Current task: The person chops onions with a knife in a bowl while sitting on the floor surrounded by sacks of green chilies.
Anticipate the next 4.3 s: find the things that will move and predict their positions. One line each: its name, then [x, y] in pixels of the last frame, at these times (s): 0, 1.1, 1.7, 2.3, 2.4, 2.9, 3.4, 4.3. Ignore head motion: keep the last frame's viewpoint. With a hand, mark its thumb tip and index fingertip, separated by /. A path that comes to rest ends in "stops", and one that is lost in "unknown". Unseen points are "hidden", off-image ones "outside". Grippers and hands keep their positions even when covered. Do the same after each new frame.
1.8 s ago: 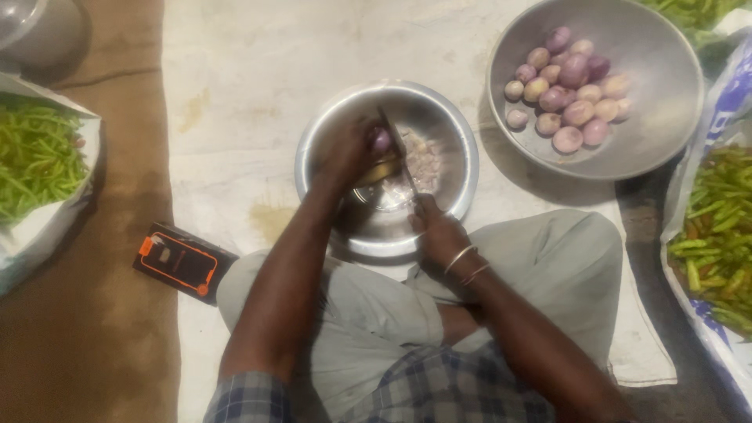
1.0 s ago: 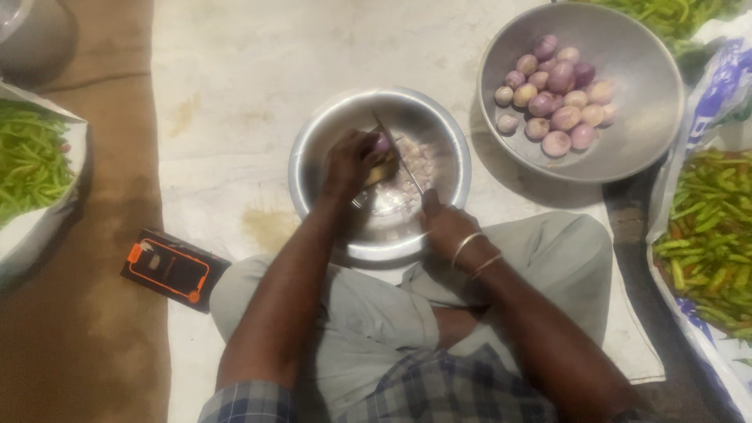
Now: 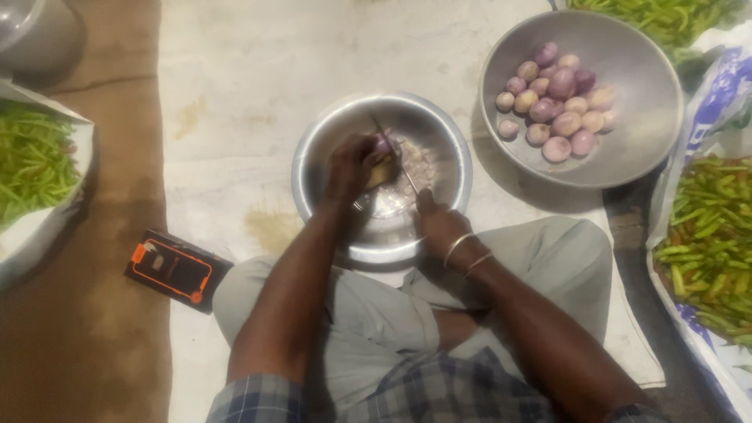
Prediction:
kitchen knife: [403, 168] [403, 176] [396, 171] [411, 170] [410, 171] [398, 173] [413, 192] [397, 174]
right hand: [419, 216]/[427, 201] [417, 224]/[426, 210] [414, 217]/[422, 205] [424, 224]/[428, 213] [425, 224]/[430, 217] [415, 224]/[424, 205] [436, 247]/[437, 247] [415, 226]/[423, 216]

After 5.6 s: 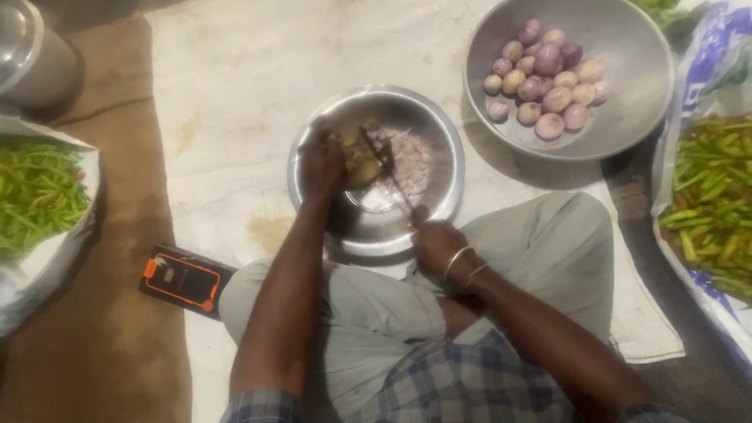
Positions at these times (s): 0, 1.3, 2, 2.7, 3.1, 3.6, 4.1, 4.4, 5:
kitchen knife: [391, 177] [391, 202] [390, 189] [405, 175] [373, 161] [370, 168] [364, 165] [357, 152] [397, 153]
small pale peeled onion: [497, 112] [492, 110] [451, 100] [348, 150] [347, 145] [354, 141] [351, 140] [351, 142] [354, 148]
left hand: [337, 142]/[328, 122] [485, 132]/[495, 98] [452, 98]/[462, 80] [351, 164]/[344, 135] [355, 159]/[327, 116] [359, 153]/[347, 111] [349, 150]/[352, 138] [337, 157]/[330, 146] [358, 154]/[354, 145]
right hand: [422, 237]/[423, 222] [403, 243]/[402, 223] [398, 238]/[399, 225] [408, 231]/[411, 215] [387, 219]/[396, 193] [389, 220]/[399, 206] [385, 203]/[385, 178] [386, 204]/[388, 185] [406, 212]/[411, 193]

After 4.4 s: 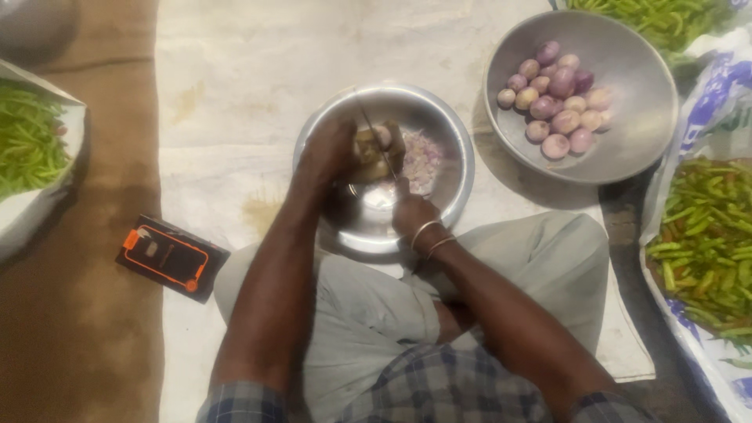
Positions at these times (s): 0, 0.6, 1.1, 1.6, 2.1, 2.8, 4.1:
kitchen knife: [381, 147] [426, 153] [419, 156] [404, 152] [403, 154] [404, 165] [412, 159]
left hand: [368, 149]/[361, 136] [387, 149]/[383, 139] [388, 148]/[383, 117] [391, 149]/[382, 104] [387, 133]/[390, 132] [384, 138]/[382, 139] [391, 148]/[378, 142]
right hand: [402, 202]/[405, 183] [428, 213]/[433, 195] [423, 214]/[428, 197] [417, 205]/[426, 187] [416, 200]/[425, 187] [411, 204]/[423, 190] [420, 213]/[429, 194]

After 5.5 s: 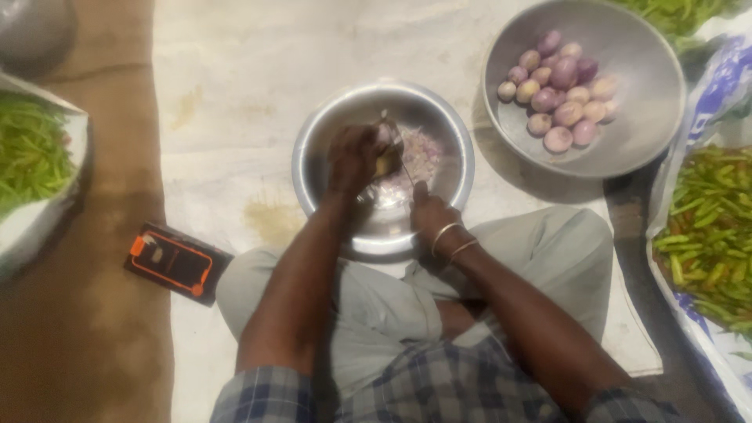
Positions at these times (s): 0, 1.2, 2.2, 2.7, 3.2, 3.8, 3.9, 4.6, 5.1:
kitchen knife: [402, 162] [401, 163] [422, 185] [428, 170] [426, 163] [417, 158] [407, 152] [403, 164] [404, 169]
left hand: [380, 144]/[375, 136] [383, 142]/[377, 132] [383, 139]/[377, 130] [380, 145]/[382, 122] [389, 150]/[383, 124] [396, 145]/[380, 107] [395, 144]/[378, 102] [383, 140]/[389, 133] [378, 141]/[383, 124]
right hand: [412, 205]/[422, 193] [414, 207]/[421, 198] [442, 247]/[446, 232] [439, 230]/[445, 215] [436, 225]/[442, 201] [427, 215]/[433, 188] [422, 211]/[430, 188] [420, 208]/[426, 195] [415, 210]/[426, 194]

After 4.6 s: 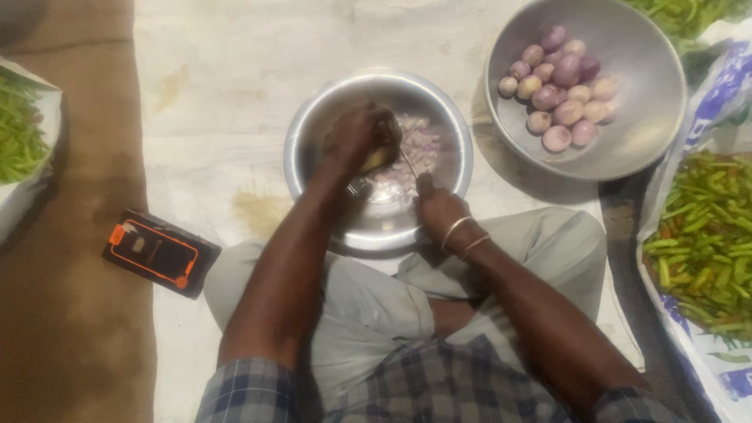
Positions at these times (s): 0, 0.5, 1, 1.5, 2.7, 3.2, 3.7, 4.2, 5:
kitchen knife: [404, 154] [405, 159] [401, 153] [398, 156] [408, 151] [405, 144] [403, 143] [397, 142] [394, 134]

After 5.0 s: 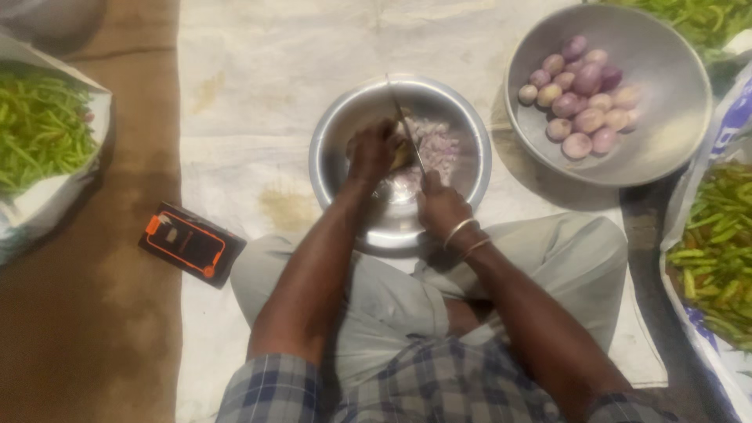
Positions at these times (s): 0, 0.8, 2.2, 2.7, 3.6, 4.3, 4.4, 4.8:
kitchen knife: [409, 136] [422, 155] [429, 178] [447, 176] hidden [437, 181] [434, 171] [437, 154]
round pink peeled onion: [576, 146] [576, 146] [576, 146] [576, 146] [591, 137] [586, 157] [594, 150] [380, 126]
left hand: [398, 136]/[396, 132] [406, 136]/[396, 120] [397, 134]/[394, 131] [417, 171]/[405, 121] [590, 161]/[600, 143] [599, 166]/[595, 147] [605, 159]/[595, 131] [392, 139]/[378, 99]
right hand: [423, 196]/[431, 187] [435, 213]/[444, 200] [445, 242]/[451, 215] [470, 236]/[464, 200] [436, 243]/[434, 226] [448, 240]/[451, 214] [450, 243]/[449, 215] [449, 213]/[447, 203]

